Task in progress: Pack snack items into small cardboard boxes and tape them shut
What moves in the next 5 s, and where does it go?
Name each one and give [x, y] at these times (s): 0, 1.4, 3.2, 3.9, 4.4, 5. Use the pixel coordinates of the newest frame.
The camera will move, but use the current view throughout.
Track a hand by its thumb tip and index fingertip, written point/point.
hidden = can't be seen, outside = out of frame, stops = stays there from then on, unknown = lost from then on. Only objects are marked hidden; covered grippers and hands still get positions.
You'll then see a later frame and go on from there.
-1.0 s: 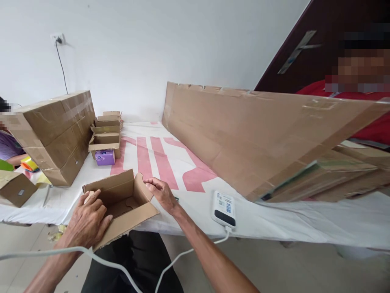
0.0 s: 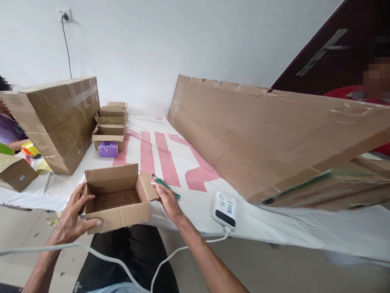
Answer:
small open cardboard box: [117, 198] [104, 159] [103, 144] [104, 143] [103, 145] [103, 149]
left hand: [99, 219]/[95, 198] [91, 171]/[85, 169] [105, 154]/[103, 160] [106, 155]/[101, 158] unknown
right hand: [156, 184]/[149, 187] [166, 191]/[166, 187] stops

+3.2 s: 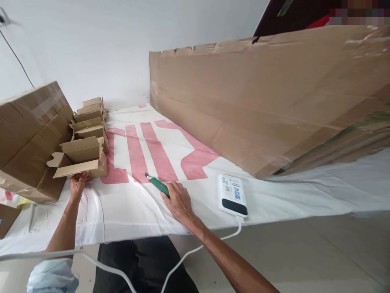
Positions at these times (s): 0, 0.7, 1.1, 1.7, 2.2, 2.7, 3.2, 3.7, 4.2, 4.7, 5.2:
small open cardboard box: [82, 160] [83, 159] [81, 163] [79, 168] [91, 167] [94, 168] [97, 191] [93, 201] [82, 209] [81, 213] [78, 215]
green utility knife: [160, 186] [162, 185] [160, 186] [159, 190] [161, 194] [159, 194] [158, 197] [158, 201] stops
blue and white sticker: hidden hidden hidden hidden [74, 175] [78, 173] [87, 182] [83, 194] [72, 209] [69, 216] [67, 220]

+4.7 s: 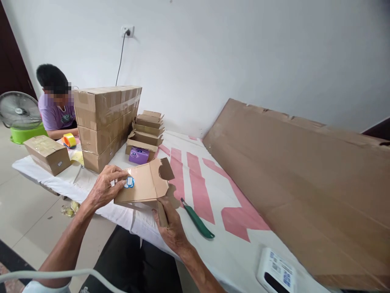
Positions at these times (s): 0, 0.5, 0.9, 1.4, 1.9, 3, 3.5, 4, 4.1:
small open cardboard box: [144, 186] [142, 186] [141, 186] [141, 186] [142, 186] [154, 179] stops
blue and white sticker: [129, 182] [126, 184] [126, 185] [125, 184] [126, 183] [121, 186] [128, 192] stops
left hand: [125, 180]/[131, 176] [123, 182]/[129, 180] [124, 180]/[125, 183] [122, 179]/[122, 184] [122, 178]/[120, 184] [119, 183]/[117, 187] [126, 191]/[124, 194] stops
right hand: [156, 211]/[151, 201] [154, 214]/[149, 202] [154, 215]/[148, 202] [154, 214]/[148, 202] [155, 214]/[149, 202] [141, 195]/[140, 181] [130, 198]/[129, 198] [131, 196]/[129, 205] [130, 197]/[129, 205]

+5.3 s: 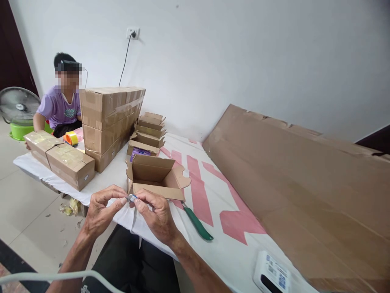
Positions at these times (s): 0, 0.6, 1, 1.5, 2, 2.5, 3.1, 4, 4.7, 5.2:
blue and white sticker: [132, 199] [133, 201] [135, 199] [137, 200] [137, 205] [133, 204] [121, 198] [119, 197] [120, 202] [119, 201]
left hand: [128, 198]/[130, 202] [131, 203]/[133, 207] [137, 207]/[136, 203] [138, 205]/[138, 205] [135, 205]/[133, 200] [131, 205]/[131, 204] [120, 199]/[118, 196] [110, 196]/[114, 200] [118, 211]/[123, 209] [119, 206]/[122, 206]
right hand: [135, 199]/[132, 209] [136, 200]/[134, 211] [135, 204]/[134, 208] [139, 202]/[137, 210] [140, 205]/[138, 214] [136, 206]/[135, 213] [125, 199]/[126, 208] [124, 200]/[125, 210] [125, 203]/[123, 211] [126, 202]/[121, 205]

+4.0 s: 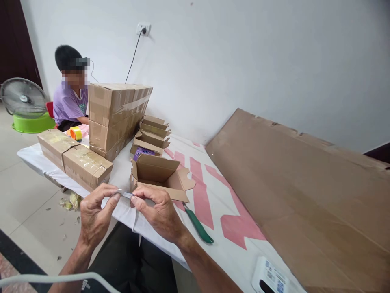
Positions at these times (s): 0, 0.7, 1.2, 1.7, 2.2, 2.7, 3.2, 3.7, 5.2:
blue and white sticker: [126, 195] [129, 200] [127, 199] [128, 199] [138, 189] hidden hidden hidden [134, 182]
left hand: [117, 193]/[121, 197] [127, 209]/[132, 208] [128, 204]/[131, 204] [127, 200]/[135, 199] [92, 139]/[87, 138] [87, 128]/[83, 128] [82, 122]/[79, 122] [89, 123]/[86, 121] [133, 185]/[134, 187]
right hand: [132, 198]/[132, 208] [133, 201]/[131, 209] [134, 200]/[128, 203] [134, 199]/[127, 204] [143, 189]/[142, 193] [138, 189]/[137, 193] [138, 188]/[138, 191] [138, 188]/[137, 189] [136, 182]/[137, 189]

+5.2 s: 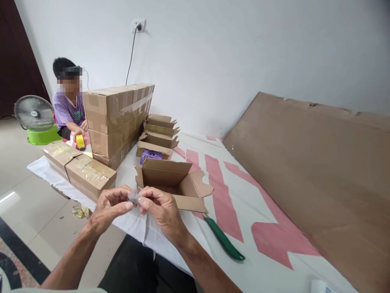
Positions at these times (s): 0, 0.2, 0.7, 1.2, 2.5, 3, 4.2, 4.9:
blue and white sticker: [134, 197] [132, 203] [133, 210] [130, 211] [127, 215] [130, 215] [131, 222] [139, 229]
left hand: [132, 203]/[135, 203] [133, 205]/[132, 210] [130, 210]/[128, 215] [132, 211]/[128, 218] [129, 215]/[127, 221] [129, 218]/[129, 223] [132, 224]/[129, 231] [123, 233]/[138, 234]
right hand: [137, 198]/[139, 205] [134, 205]/[138, 213] [136, 217]/[137, 204] [140, 217]/[131, 216] [138, 216]/[135, 225] [137, 217]/[135, 220] [130, 230]/[138, 242] [139, 228]/[141, 238]

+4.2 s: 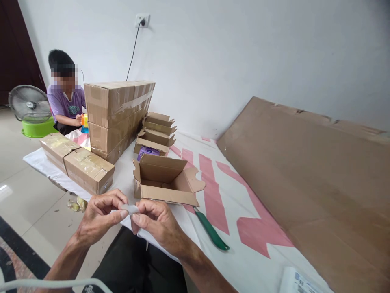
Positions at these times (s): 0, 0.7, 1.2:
blue and white sticker: [130, 209] [137, 216] [137, 216]
left hand: [131, 211]/[128, 217] [122, 220]/[136, 220] [136, 218]/[132, 229]
right hand: [129, 216]/[136, 228] [138, 214]/[139, 224] [138, 208]/[138, 222]

